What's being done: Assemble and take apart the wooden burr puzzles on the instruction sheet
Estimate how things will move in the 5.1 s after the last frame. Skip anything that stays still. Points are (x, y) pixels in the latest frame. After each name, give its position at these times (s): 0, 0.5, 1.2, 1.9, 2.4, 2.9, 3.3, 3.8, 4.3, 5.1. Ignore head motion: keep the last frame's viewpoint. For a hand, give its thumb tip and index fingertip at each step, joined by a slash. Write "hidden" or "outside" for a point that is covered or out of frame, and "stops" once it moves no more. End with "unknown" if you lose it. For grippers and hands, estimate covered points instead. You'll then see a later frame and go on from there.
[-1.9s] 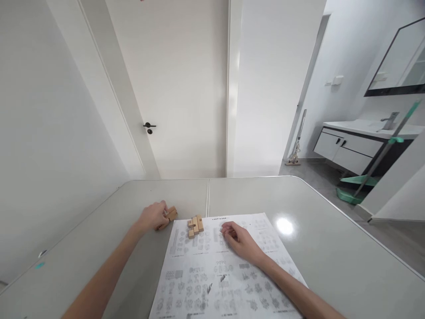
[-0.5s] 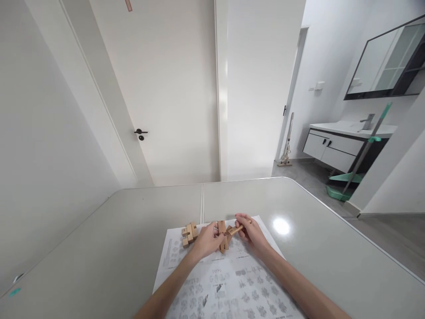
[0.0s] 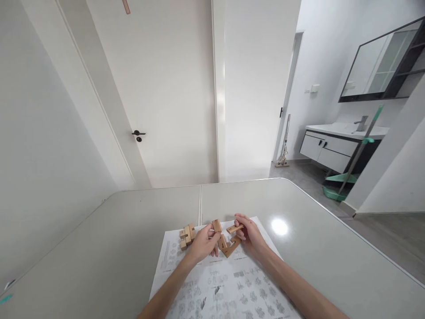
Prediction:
dark wooden slotted puzzle piece: (234, 229) (227, 218) (225, 214) (225, 217) (219, 222) (222, 220) (221, 223) (220, 224) (220, 225) (214, 222)
left hand: (223, 232)/(222, 233) (217, 228)/(219, 232) (219, 227)/(223, 233) (217, 228)/(221, 235) (219, 228)/(221, 236) (221, 230)/(220, 239) (221, 230)/(221, 239) (220, 229)/(223, 236) (221, 228)/(222, 238) (214, 225)/(217, 236)
right hand: (237, 216)/(237, 220) (238, 212)/(229, 214) (233, 217)/(224, 211) (229, 223)/(223, 214) (227, 227)/(219, 222) (228, 225)/(222, 217) (226, 227)/(222, 225) (225, 229)/(221, 226) (225, 229)/(220, 225) (231, 253)/(233, 244)

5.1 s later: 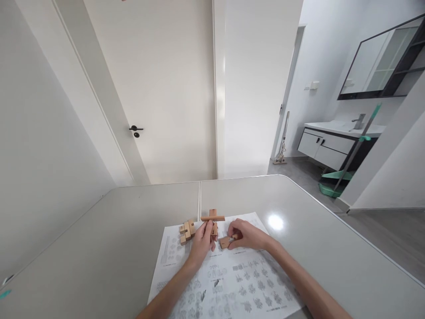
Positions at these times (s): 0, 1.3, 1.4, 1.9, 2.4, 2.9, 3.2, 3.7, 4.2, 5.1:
dark wooden slotted puzzle piece: (213, 223) (217, 220) (217, 220) (219, 223) (220, 223) (218, 223) (218, 223) (221, 219) (220, 216) (230, 210)
dark wooden slotted puzzle piece: (213, 218) (212, 217) (213, 217) (214, 218) (214, 218) (214, 218) (213, 218) (218, 217) (219, 214) (229, 210)
dark wooden notched puzzle piece: (227, 241) (227, 216) (227, 215) (226, 217) (225, 216) (224, 214) (223, 215) (221, 216) (219, 214) (230, 209)
left hand: (214, 221)/(216, 232) (217, 223)/(220, 231) (217, 223)/(220, 231) (218, 224)/(222, 230) (219, 224)/(221, 231) (217, 222)/(218, 233) (217, 223)/(219, 233) (221, 226)/(222, 232) (214, 222)/(216, 227) (211, 217)/(214, 223)
right hand: (230, 248)/(233, 239) (232, 217)/(231, 212) (232, 216)/(231, 212) (231, 218)/(230, 215) (232, 217)/(230, 215) (232, 216)/(227, 217) (231, 217)/(226, 220) (229, 217)/(225, 219) (228, 219)/(226, 222) (231, 214)/(229, 220)

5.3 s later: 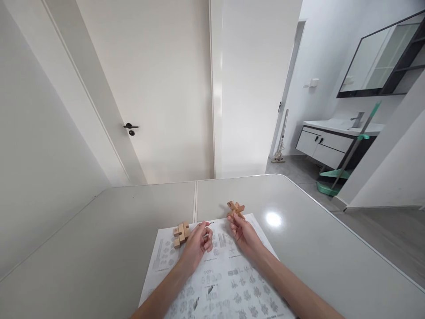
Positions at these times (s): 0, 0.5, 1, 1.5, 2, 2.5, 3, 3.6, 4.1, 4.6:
light wooden notched puzzle bar: (186, 230) (186, 230) (187, 231) (187, 232) (189, 232) (205, 239) (212, 244) (216, 237) (215, 227) (213, 228)
light wooden notched puzzle bar: (177, 238) (177, 238) (177, 236) (177, 234) (178, 237) (193, 242) (200, 246) (195, 245) (194, 240) (196, 236)
light wooden notched puzzle bar: (181, 233) (181, 233) (182, 233) (182, 233) (183, 234) (201, 240) (205, 244) (203, 248) stops
left hand: (207, 221)/(209, 227) (211, 224)/(214, 230) (203, 224)/(202, 231) (189, 245)/(185, 222) (193, 239)/(188, 225) (208, 250)/(205, 232) (209, 262)/(207, 236) (202, 257)/(201, 239) (202, 250)/(199, 229) (203, 248)/(197, 228)
right hand: (233, 213)/(234, 215) (239, 211)/(239, 214) (225, 218)/(226, 225) (221, 222)/(223, 231) (220, 225)/(222, 232) (219, 224)/(222, 232) (213, 248)/(213, 239) (215, 243)/(218, 240) (217, 230)/(217, 227) (223, 221)/(219, 232)

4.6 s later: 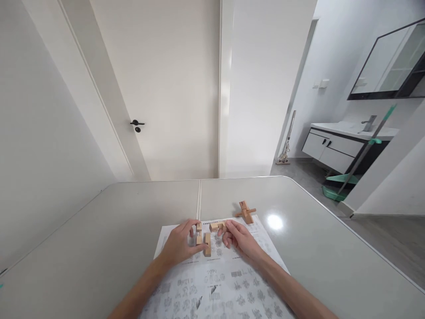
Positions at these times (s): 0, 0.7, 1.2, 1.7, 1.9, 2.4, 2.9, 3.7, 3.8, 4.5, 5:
light wooden notched puzzle bar: (218, 227) (211, 238) (193, 221) (195, 219) (196, 217) (209, 226) (212, 233) (215, 228) (215, 228) (214, 235) (215, 236)
light wooden notched puzzle bar: (199, 234) (201, 241) (202, 247) (204, 254) (205, 252) (213, 234) (218, 227) (215, 226) (214, 226) (214, 230) (215, 232)
left hand: (207, 247)/(201, 227) (211, 241)/(210, 249) (191, 216)/(201, 220) (193, 218)/(201, 218) (194, 218)/(202, 215) (209, 233)/(209, 217) (213, 241)/(216, 222) (215, 237)/(212, 222) (216, 238)/(213, 223) (218, 246)/(215, 220) (219, 247)/(219, 226)
right hand: (228, 221)/(223, 231) (218, 235)/(217, 240) (211, 260)/(206, 236) (207, 271)/(201, 259) (208, 269)/(203, 259) (214, 238)/(220, 224) (219, 229)/(222, 225) (221, 231)/(220, 221) (221, 232)/(221, 225) (220, 234)/(218, 228) (221, 234)/(216, 228)

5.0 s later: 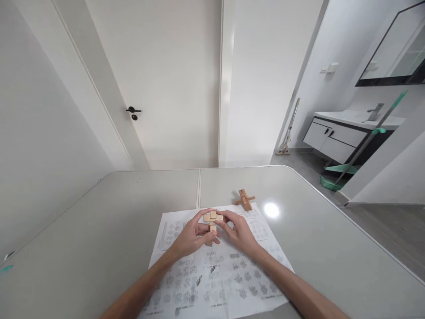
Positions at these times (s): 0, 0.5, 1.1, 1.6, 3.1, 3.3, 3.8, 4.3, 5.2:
light wooden notched puzzle bar: (213, 222) (213, 222) (213, 222) (195, 206) (210, 220) (211, 221) (211, 223) (210, 225) (209, 230)
light wooden notched puzzle bar: (213, 218) (213, 217) (213, 217) (196, 205) (206, 218) (206, 219) (208, 221) (208, 222) (207, 226)
light wooden notched puzzle bar: (209, 239) (209, 239) (209, 239) (207, 236) (210, 225) (211, 224) (211, 225) (209, 225) (208, 230)
left hand: (217, 232)/(217, 213) (217, 231)/(216, 212) (217, 232)/(216, 212) (203, 212)/(197, 202) (217, 232)/(211, 212) (217, 233)/(211, 212) (217, 235)/(214, 214) (214, 237)/(213, 214) (212, 241)/(213, 220)
right hand: (219, 220)/(214, 215) (218, 219)/(213, 216) (218, 220)/(214, 213) (208, 250)/(207, 227) (221, 216)/(218, 208) (223, 217)/(219, 208) (219, 222)/(217, 211) (217, 225)/(217, 213) (217, 230)/(213, 220)

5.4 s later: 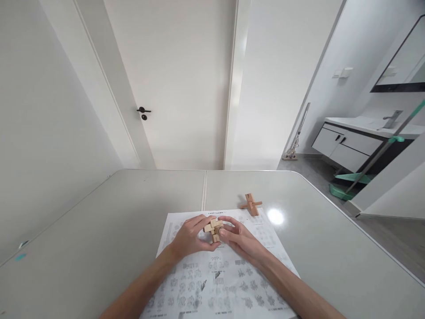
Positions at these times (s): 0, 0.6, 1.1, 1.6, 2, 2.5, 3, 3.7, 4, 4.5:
left hand: (216, 241)/(219, 219) (218, 241)/(217, 219) (215, 235)/(214, 216) (216, 235)/(216, 219) (216, 235)/(215, 217) (218, 237)/(215, 217) (220, 237)/(216, 218) (218, 235)/(217, 217) (213, 232)/(214, 214) (217, 235)/(218, 216)
right hand: (223, 230)/(219, 220) (224, 227)/(218, 219) (214, 234)/(215, 221) (215, 232)/(222, 239) (217, 228)/(220, 238) (220, 225)/(223, 238) (221, 224)/(224, 239) (220, 226)/(223, 239) (216, 227)/(214, 236) (213, 231)/(214, 239)

